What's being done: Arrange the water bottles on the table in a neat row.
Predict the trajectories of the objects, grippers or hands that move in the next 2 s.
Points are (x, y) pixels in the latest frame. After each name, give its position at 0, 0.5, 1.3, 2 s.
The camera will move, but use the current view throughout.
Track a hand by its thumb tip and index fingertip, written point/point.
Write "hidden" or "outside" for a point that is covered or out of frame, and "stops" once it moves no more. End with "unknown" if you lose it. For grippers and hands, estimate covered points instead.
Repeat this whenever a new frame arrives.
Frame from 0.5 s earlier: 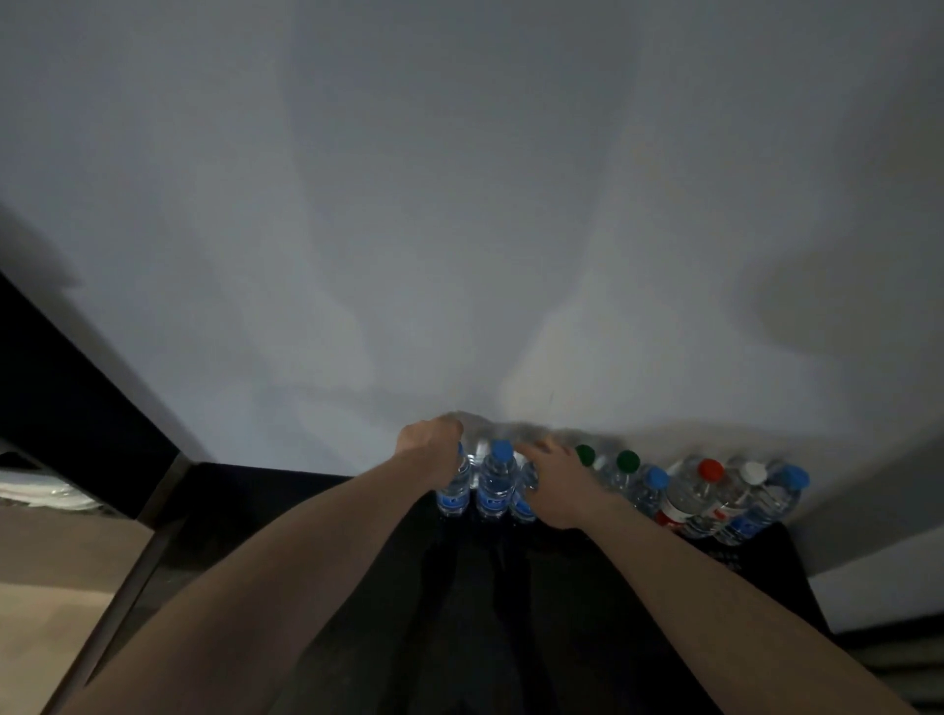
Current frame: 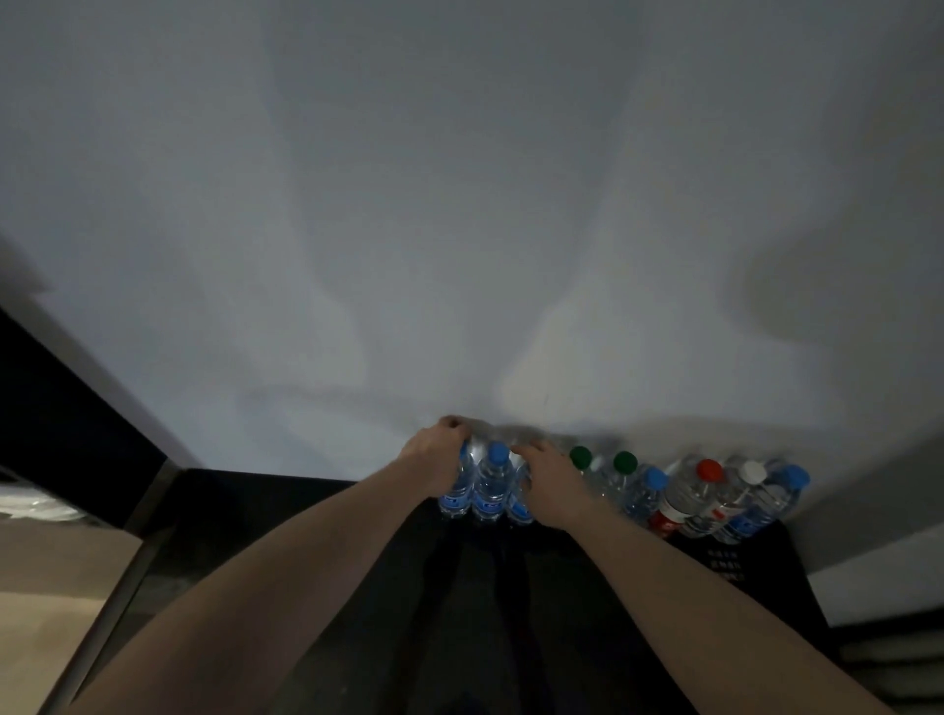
left hand: (446, 460)/(464, 429) (451, 460)/(471, 438) (490, 504)/(528, 447) (510, 507)/(546, 439)
right hand: (525, 489)/(512, 445) (542, 476)/(522, 451) (603, 504)/(592, 450) (727, 506)/(751, 453)

